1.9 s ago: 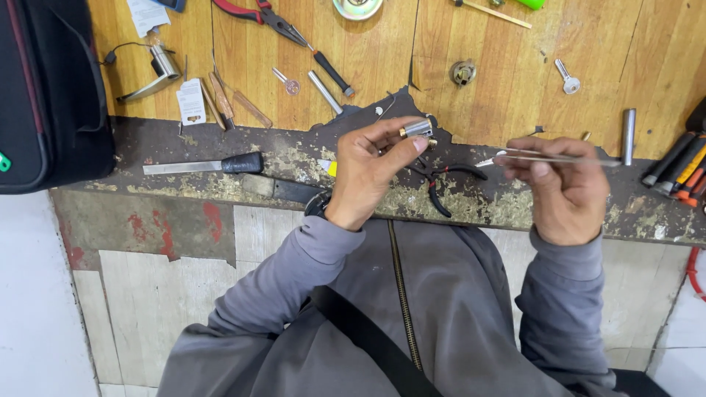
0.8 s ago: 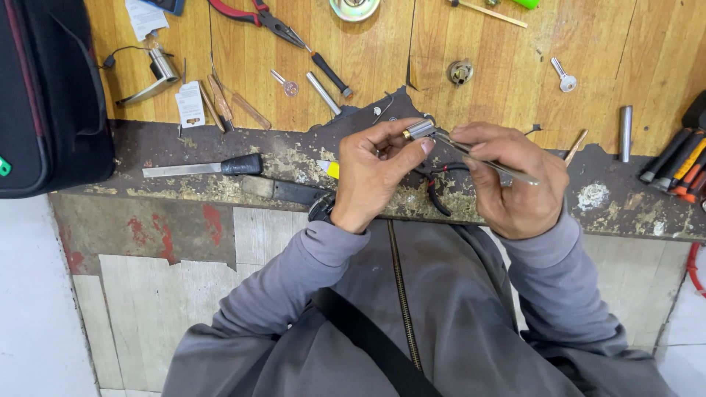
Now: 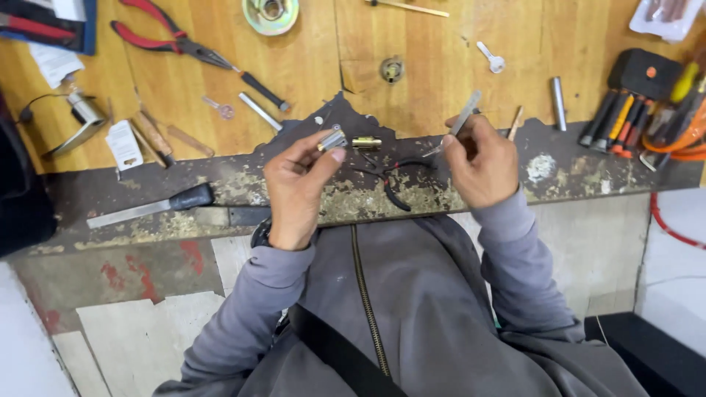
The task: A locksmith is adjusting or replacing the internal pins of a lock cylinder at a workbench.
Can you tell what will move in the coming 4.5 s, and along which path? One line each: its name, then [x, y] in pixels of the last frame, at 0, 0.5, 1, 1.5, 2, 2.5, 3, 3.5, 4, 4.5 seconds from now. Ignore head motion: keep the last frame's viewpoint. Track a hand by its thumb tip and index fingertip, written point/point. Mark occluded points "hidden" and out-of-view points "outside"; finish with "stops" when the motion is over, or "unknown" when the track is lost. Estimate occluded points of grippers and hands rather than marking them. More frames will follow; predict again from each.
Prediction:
silver lock cylinder: [332, 140] [359, 142] [367, 145] [372, 145] [293, 138] [258, 151] [275, 174] [248, 205] [158, 237] [120, 217]
metal tweezers: [461, 119] [477, 141] [484, 142] stops
thin copper-colored pick: [515, 124] [515, 124] [545, 124] [470, 166] [461, 127] [450, 107] [430, 105] stops
thick brass-handled pick: [152, 133] [152, 133] [152, 133] [152, 133] [152, 133] [152, 133] [152, 133] [152, 133] [150, 130] [172, 141]
left hand: [345, 150]/[335, 129] [367, 155]/[362, 134] [374, 158]/[371, 136] [380, 157]/[375, 137] [301, 147]/[295, 127] [266, 157]/[259, 140] [284, 181]/[279, 168] [252, 212]/[252, 195] [166, 242]/[158, 226] [127, 226]/[123, 206]
right hand: [450, 135]/[452, 124] [488, 139]/[505, 142] [527, 130]/[540, 133] [442, 157]/[458, 152] [443, 133]/[445, 136] [438, 113]/[454, 121] [422, 127]/[438, 122] [357, 152]/[363, 145] [127, 144]/[154, 139] [152, 149]/[162, 148]

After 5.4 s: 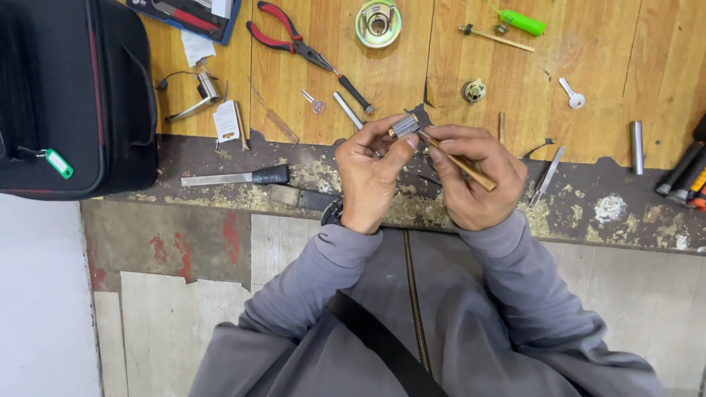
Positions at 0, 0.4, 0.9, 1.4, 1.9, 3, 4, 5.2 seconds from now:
silver lock cylinder: [404, 126] [409, 128] [408, 128] [409, 127] [407, 125] [413, 130] [480, 131] [432, 160]
thick brass-handled pick: [463, 163] [464, 164] [460, 159] [470, 148] [483, 135] [457, 156] [492, 113] [514, 113]
left hand: [416, 136]/[405, 115] [421, 139]/[407, 118] [424, 137]/[409, 117] [425, 137]/[409, 114] [421, 135]/[406, 115] [427, 138]/[415, 119] [459, 138]/[477, 120] [438, 168]/[439, 158]
right hand: [434, 143]/[445, 146] [437, 141]/[443, 145] [434, 138]/[439, 140] [443, 129]/[442, 135] [449, 129]/[457, 130] [430, 129]/[423, 129] [473, 106]/[466, 97] [516, 110]/[510, 110]

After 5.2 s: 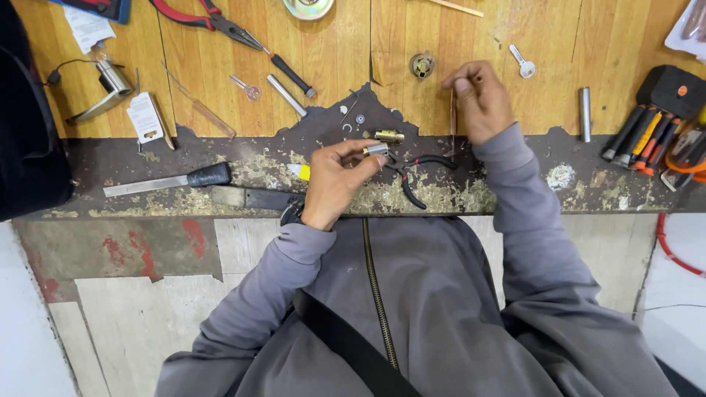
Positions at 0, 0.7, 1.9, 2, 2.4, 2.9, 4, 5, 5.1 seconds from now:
silver lock cylinder: [376, 149] [395, 162] [404, 169] [403, 169] [405, 168] [407, 172] [406, 179] stops
thick brass-handled pick: [459, 84] [494, 94] [535, 97] [534, 94] [538, 100] stops
left hand: [383, 158]/[383, 145] [398, 172]/[400, 157] [404, 179]/[409, 165] [404, 178]/[408, 164] [409, 182]/[412, 159] [409, 187]/[411, 162] [417, 194]/[415, 173] stops
right hand: [461, 81]/[454, 80] [489, 104]/[492, 91] [542, 99]/[545, 94] [536, 97]/[545, 89] [471, 113]/[471, 109] [472, 119]/[474, 113] [418, 182]/[415, 183] stops

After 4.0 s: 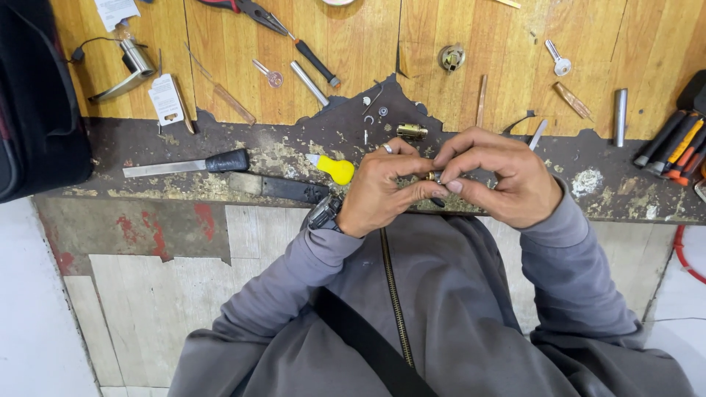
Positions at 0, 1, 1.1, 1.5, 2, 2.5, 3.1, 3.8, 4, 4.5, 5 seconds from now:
silver lock cylinder: [435, 175] [434, 177] [435, 176] [445, 179] [446, 178] [445, 175] [437, 170] [450, 165] stops
left hand: [446, 192]/[444, 170] [444, 193]/[443, 171] [446, 193]/[444, 171] [443, 192]/[450, 168] [446, 194]/[446, 164] [450, 190]/[450, 159] [443, 183]/[441, 158] [454, 176]/[454, 155] stops
right hand: [449, 180]/[445, 181] [444, 182]/[443, 180] [449, 182]/[444, 177] [466, 187]/[459, 170] [456, 181]/[453, 169] [460, 177]/[459, 165] [480, 168]/[486, 153] [562, 119]/[567, 113] [563, 121]/[566, 119] [573, 127]/[584, 110] [462, 180]/[460, 171]

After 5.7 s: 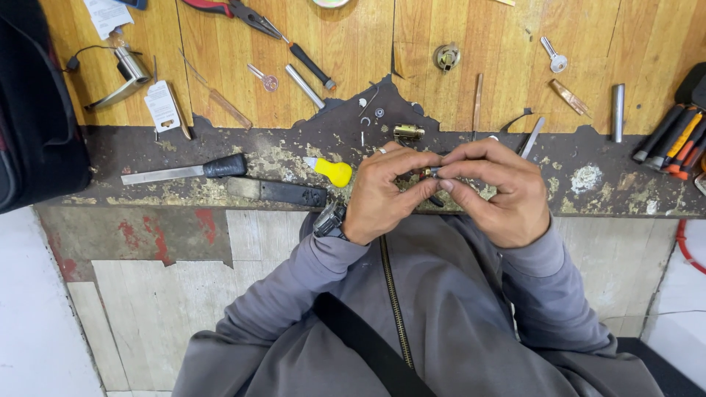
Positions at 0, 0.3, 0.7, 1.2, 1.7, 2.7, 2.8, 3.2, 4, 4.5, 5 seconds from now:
silver lock cylinder: [431, 172] [431, 172] [433, 173] [422, 179] [391, 197] [332, 189] [335, 183] [363, 172] [368, 170] [373, 169] [374, 170]
small silver metal strip: [363, 138] [363, 138] [363, 138] [363, 138] [363, 138] [370, 142] [371, 142] [388, 167] [390, 171] [393, 168] [396, 168]
left hand: [440, 181]/[442, 158] [441, 181]/[443, 157] [441, 182]/[441, 159] [430, 192]/[427, 167] [394, 198]/[395, 180] [325, 197]/[347, 173] [331, 192]/[352, 168] [369, 177]/[383, 150] [378, 176]/[386, 144] [381, 175]/[386, 143] [381, 173]/[391, 142]
right hand: [444, 178]/[441, 173] [444, 177]/[440, 173] [442, 182]/[440, 172] [433, 186]/[433, 169] [438, 190]/[435, 179] [367, 139]/[367, 132] [371, 145]/[374, 137] [399, 165]/[405, 162] [403, 161]/[412, 159] [403, 159]/[414, 157] [409, 160]/[418, 156]

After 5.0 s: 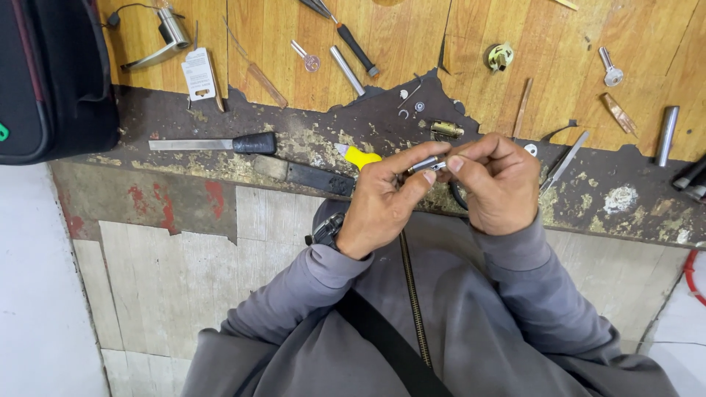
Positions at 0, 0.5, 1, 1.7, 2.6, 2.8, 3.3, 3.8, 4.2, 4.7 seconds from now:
silver lock cylinder: [422, 165] [422, 166] [424, 164] [416, 161] [419, 164] [424, 171] [433, 167] [381, 154] [390, 156] [426, 169]
small silver metal strip: [439, 165] [437, 166] [438, 167] [427, 165] [437, 160] [439, 159] [447, 151] [386, 137] [393, 135] [436, 149]
left hand: [430, 170]/[445, 139] [431, 170]/[446, 141] [424, 174]/[446, 143] [415, 167]/[438, 144] [416, 177]/[437, 154] [424, 180]/[438, 158] [434, 179]/[450, 160] [384, 166]/[396, 138] [384, 158]/[405, 140] [420, 171]/[441, 158]
right hand: [454, 159]/[463, 156] [450, 161]/[462, 158] [448, 160]/[459, 157] [437, 164]/[450, 161] [439, 162]/[447, 154] [483, 147]/[486, 137] [512, 128]/[523, 124] [463, 135]/[467, 127] [520, 141]/[522, 136] [569, 159]/[575, 159]

